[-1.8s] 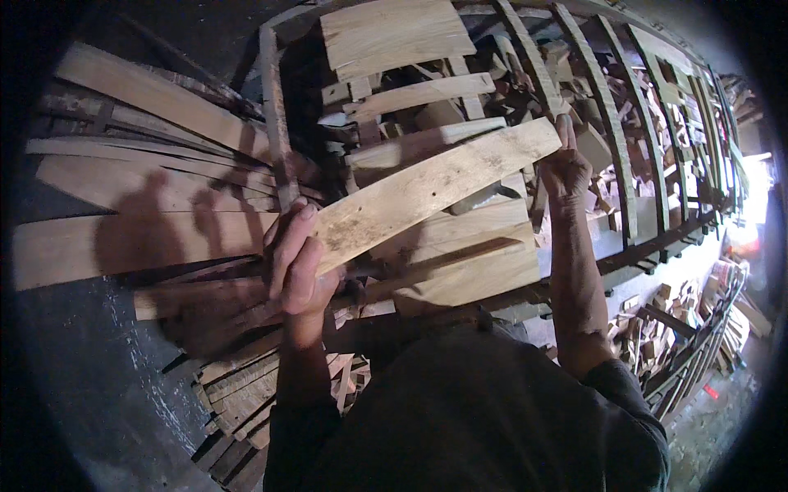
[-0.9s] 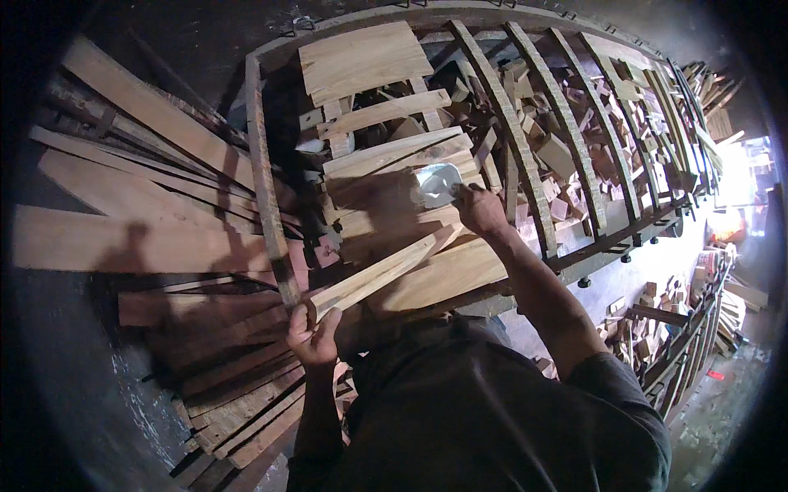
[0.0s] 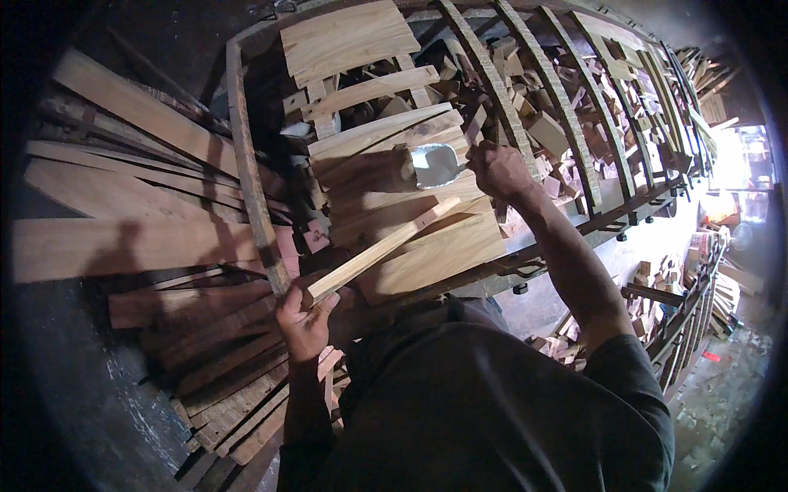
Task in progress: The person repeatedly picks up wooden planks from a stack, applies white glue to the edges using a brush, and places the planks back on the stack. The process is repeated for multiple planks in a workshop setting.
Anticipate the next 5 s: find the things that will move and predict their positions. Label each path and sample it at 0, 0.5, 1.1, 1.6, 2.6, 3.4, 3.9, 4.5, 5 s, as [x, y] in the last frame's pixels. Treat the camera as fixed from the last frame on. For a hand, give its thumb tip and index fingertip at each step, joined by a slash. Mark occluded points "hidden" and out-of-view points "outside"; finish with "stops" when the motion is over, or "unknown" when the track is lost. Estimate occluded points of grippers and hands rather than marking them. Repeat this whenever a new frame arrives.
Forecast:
pale wooden plank with dark specks: [384, 248] [389, 245] [390, 242] [383, 237] [378, 236] [386, 228] [391, 227] [389, 235] [376, 241]
glue brush: [461, 166] [466, 168] [475, 164] [482, 161] [396, 233] [462, 204] [488, 197] [432, 226] [391, 231]
left hand: [335, 294]/[323, 279] [339, 286]/[328, 272] [331, 282]/[322, 262] [335, 266]/[325, 245] [336, 264]/[327, 242] [326, 257]/[314, 238] [323, 260]/[309, 242] [334, 264]/[326, 246] [331, 268]/[322, 250]
right hand: [474, 161]/[475, 160] [482, 153]/[482, 157] [485, 157]/[485, 160] [521, 170]/[507, 173] [441, 207]/[438, 214] [488, 199]/[486, 201] [506, 201]/[506, 198] [460, 234]/[461, 227] [430, 232]/[429, 223]

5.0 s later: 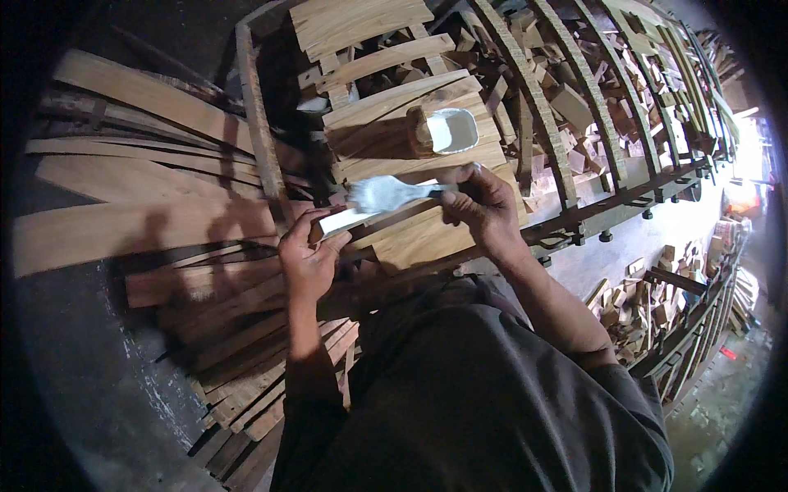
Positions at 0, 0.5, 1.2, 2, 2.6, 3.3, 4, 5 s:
pale wooden plank with dark specks: [392, 207] [411, 192] [396, 189] [369, 36] [378, 42] [372, 43] stops
narrow pale wooden slat: [395, 92] [395, 92] [395, 92] [395, 92] [395, 92] [395, 92] [391, 99] [384, 79]
glue brush: [404, 192] [513, 172] [472, 138] stops
left hand: [343, 233]/[334, 215] [335, 230]/[325, 212] [298, 237]/[292, 218] [296, 74]/[294, 75] [311, 80]/[313, 88] [313, 84]/[315, 96] [327, 124]/[331, 127] [312, 118]/[302, 99]
right hand: [446, 193]/[445, 184] [530, 174]/[532, 168] [511, 134]/[523, 113] [457, 32]/[456, 33] [441, 34]/[444, 39] [456, 46]/[455, 48] [477, 86]/[470, 91] [475, 82]/[470, 69]

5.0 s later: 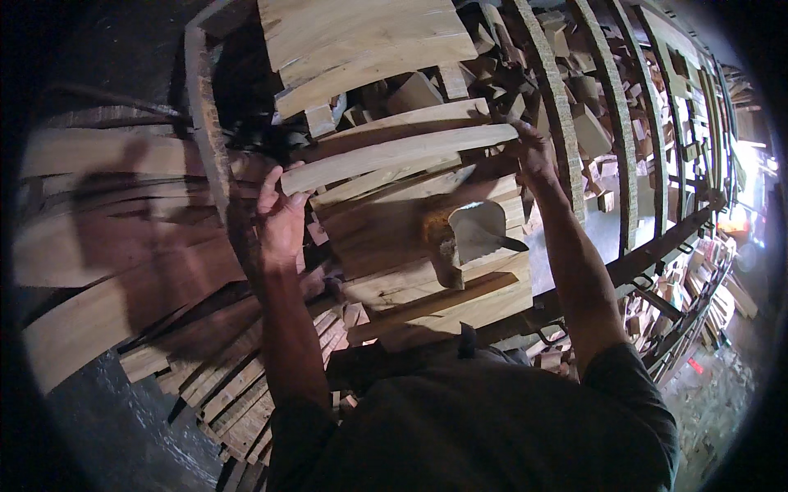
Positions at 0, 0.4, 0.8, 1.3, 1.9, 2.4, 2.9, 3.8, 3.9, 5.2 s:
narrow pale wooden slat: [399, 153] [426, 192] [467, 314] [475, 371] [460, 390] [416, 385] [488, 459] [477, 454] [474, 451] [461, 413]
glue brush: [500, 241] [500, 241] [500, 241] [500, 241] [500, 241] [500, 241] [484, 242] [512, 263] [510, 263] [517, 353]
left hand: [296, 197]/[280, 165] [285, 256]/[255, 217] [304, 360]/[272, 317] [343, 403]/[337, 365] [361, 439]/[342, 415] [352, 397]/[332, 381] [487, 430]/[467, 432] [468, 425]/[449, 425] [461, 424]/[441, 424] [406, 404]/[389, 393]
right hand: [510, 141]/[505, 118] [551, 150]/[556, 133] [597, 238]/[594, 208] [597, 283]/[587, 279] [556, 293]/[543, 302] [517, 250]/[527, 226] [488, 239]/[487, 222] [529, 242]/[524, 236] [531, 241]/[526, 235] [562, 320]/[555, 326]

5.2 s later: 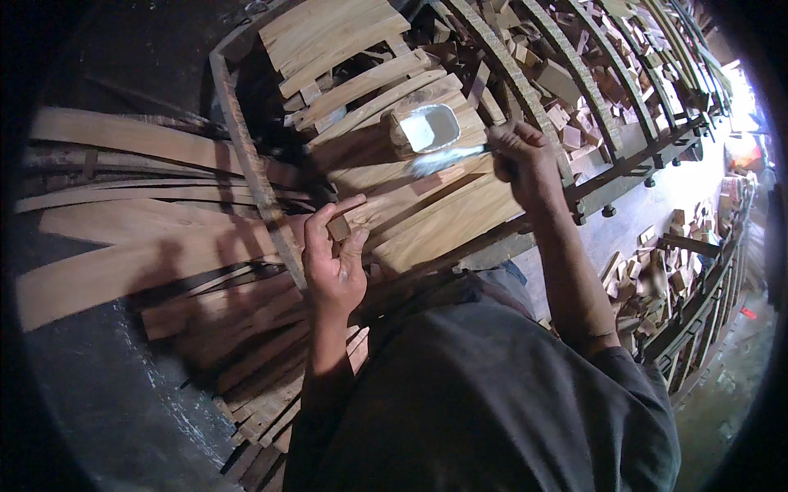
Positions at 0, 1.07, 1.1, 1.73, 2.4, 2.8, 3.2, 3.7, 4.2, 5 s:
narrow pale wooden slat: [398, 199] [394, 183] [394, 183] [393, 181] [395, 192] [384, 203] [377, 189] [343, 181] [318, 73] [348, 59]
glue brush: [453, 156] [460, 165] [460, 165] [479, 159] [386, 199] [392, 190] [460, 164] [464, 118] [456, 119] [456, 119]
left hand: [360, 231]/[336, 204] [329, 220]/[314, 201] [329, 220]/[313, 201] [328, 222]/[315, 201] [339, 229]/[311, 202] [348, 231]/[312, 202] [335, 225]/[319, 203] [242, 248]/[233, 225] [251, 156]/[249, 142] [299, 106]/[296, 116]
right hand: [494, 129]/[497, 143] [482, 150]/[487, 150] [483, 150]/[488, 150] [501, 153]/[500, 149] [415, 197]/[421, 188] [440, 183]/[447, 176] [484, 169]/[486, 163] [497, 122]/[497, 114] [443, 56]/[448, 46] [417, 43]/[419, 53]

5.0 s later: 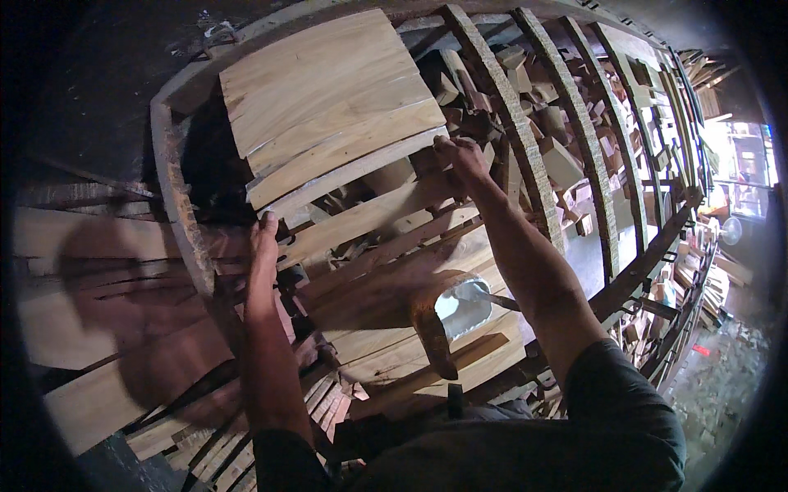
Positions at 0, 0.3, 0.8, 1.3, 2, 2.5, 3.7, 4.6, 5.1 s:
wide wooden board with a knot: [458, 378] [458, 378] [458, 378] [458, 378] [458, 378] [458, 378] [458, 378] [444, 369] [450, 372]
wooden plank with a notched end: [367, 216] [367, 216] [367, 216] [367, 216] [371, 231] [378, 238] stops
left hand: [272, 210]/[266, 214] [271, 211]/[261, 216] [277, 212]/[270, 219] [268, 216]/[268, 214] [289, 262]/[286, 259] [311, 314]/[311, 306] [444, 355]/[428, 321] [370, 387]/[368, 382] [372, 389]/[373, 382]
right hand: [439, 139]/[437, 147] [443, 137]/[442, 145] [444, 136]/[444, 140] [450, 140]/[445, 150] [463, 190]/[459, 188] [498, 232]/[485, 232] [495, 340]/[493, 334] [504, 322]/[507, 317] [518, 317]/[515, 322]

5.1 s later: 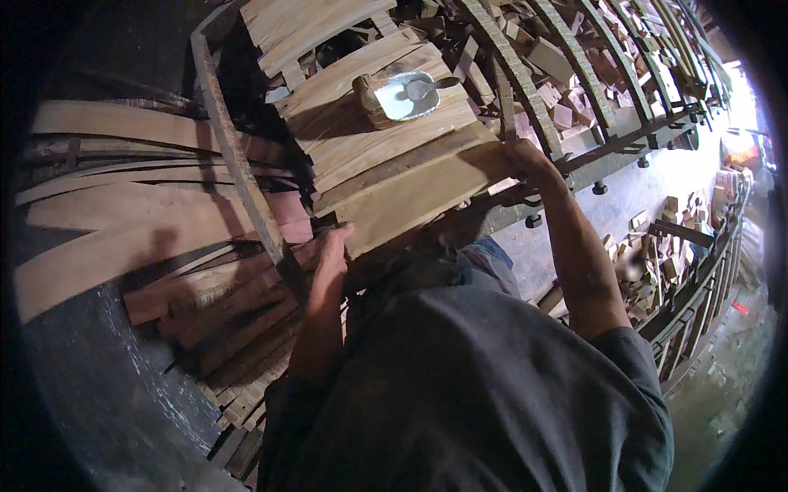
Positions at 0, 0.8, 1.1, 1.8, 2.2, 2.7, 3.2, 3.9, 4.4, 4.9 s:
wide wooden board with a knot: [425, 194] [410, 210] [440, 214] [467, 227] [407, 235] [293, 243] [225, 189] [230, 134] [218, 165] [221, 185]
wooden plank with a notched end: [350, 68] [350, 68] [350, 68] [350, 68] [350, 68] [350, 68] [350, 68] [350, 68] [341, 76] [359, 104]
left hand: [350, 224]/[354, 222] [333, 258]/[327, 233] [322, 249]/[311, 247] [356, 280]/[304, 269] [319, 290]/[303, 275] [222, 297]/[194, 285] [190, 249]/[175, 240] [197, 169]/[177, 156] [180, 216]/[150, 210] [154, 267]/[136, 275]
right hand: [498, 150]/[499, 160] [524, 172]/[518, 168] [575, 153]/[556, 122] [553, 161]/[544, 137] [510, 163]/[486, 156] [394, 205]/[389, 183] [445, 159]/[440, 155] [432, 109]/[427, 95] [350, 75]/[338, 57] [367, 100]/[342, 97]

